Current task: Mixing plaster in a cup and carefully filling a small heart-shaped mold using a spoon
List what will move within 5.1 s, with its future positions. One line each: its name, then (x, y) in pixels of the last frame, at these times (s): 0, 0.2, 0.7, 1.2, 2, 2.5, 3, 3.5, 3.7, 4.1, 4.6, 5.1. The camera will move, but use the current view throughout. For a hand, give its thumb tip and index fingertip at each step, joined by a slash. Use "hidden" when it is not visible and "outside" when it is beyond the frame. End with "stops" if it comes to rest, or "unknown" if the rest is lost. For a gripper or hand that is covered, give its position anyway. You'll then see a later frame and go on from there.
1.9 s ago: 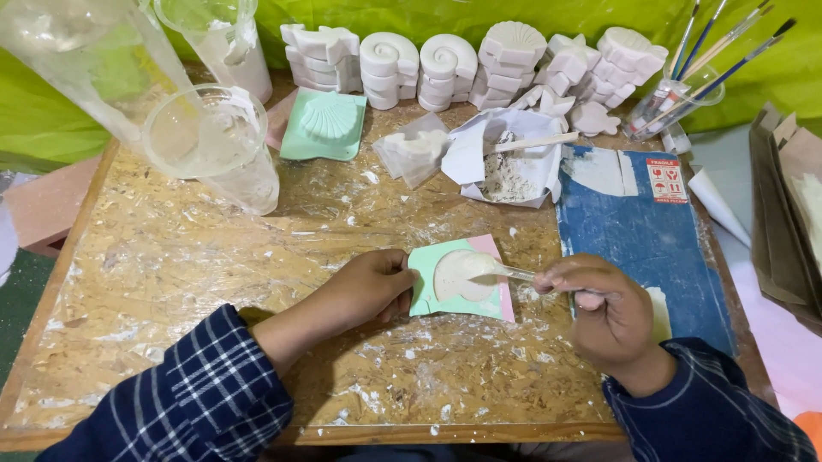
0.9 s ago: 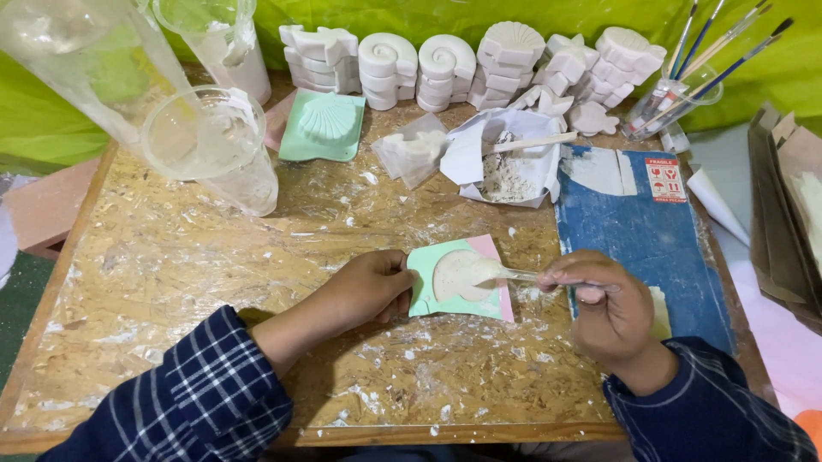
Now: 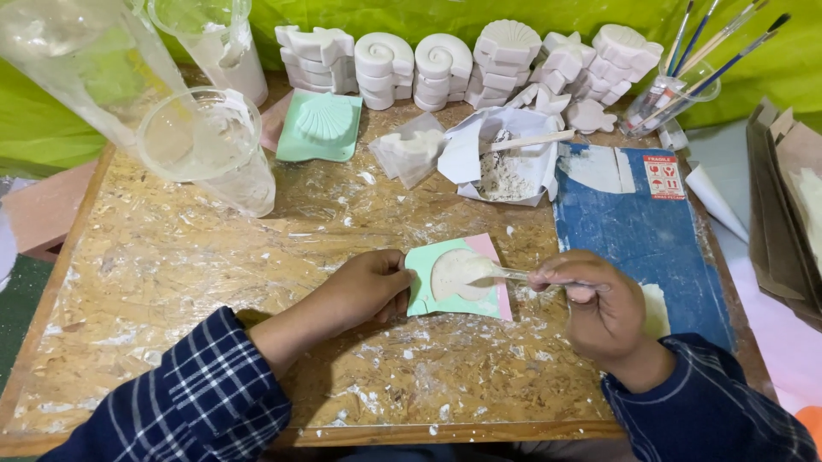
clear plastic spoon: (514, 275) (523, 273) (523, 273) (517, 274) (513, 268) (541, 278) (541, 279) (529, 279) (518, 279) (515, 278) (509, 280) (505, 275)
right hand: (577, 291)/(549, 282) (591, 290)/(559, 280) (592, 291)/(562, 278) (586, 291)/(556, 278) (578, 283)/(551, 273) (612, 290)/(588, 280) (620, 291)/(588, 282) (610, 291)/(574, 280) (596, 290)/(561, 282) (594, 291)/(559, 280) (582, 297)/(550, 284) (579, 292)/(546, 280)

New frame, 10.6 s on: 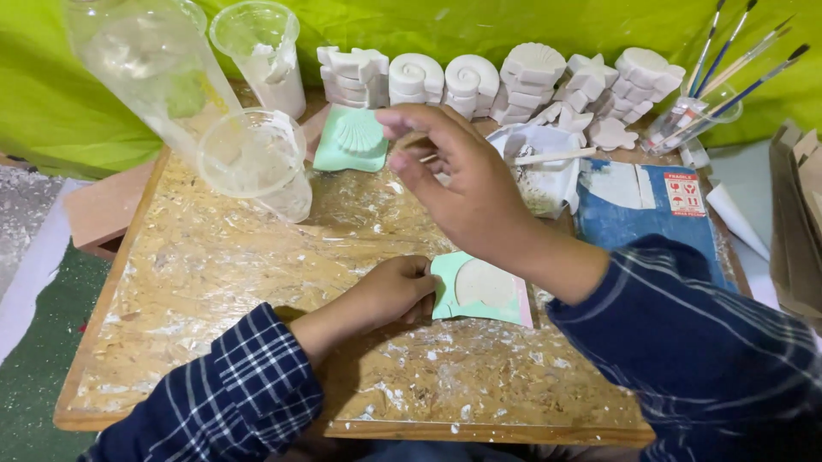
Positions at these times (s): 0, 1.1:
right hand: (394, 157)/(380, 114) (535, 280)/(534, 291)

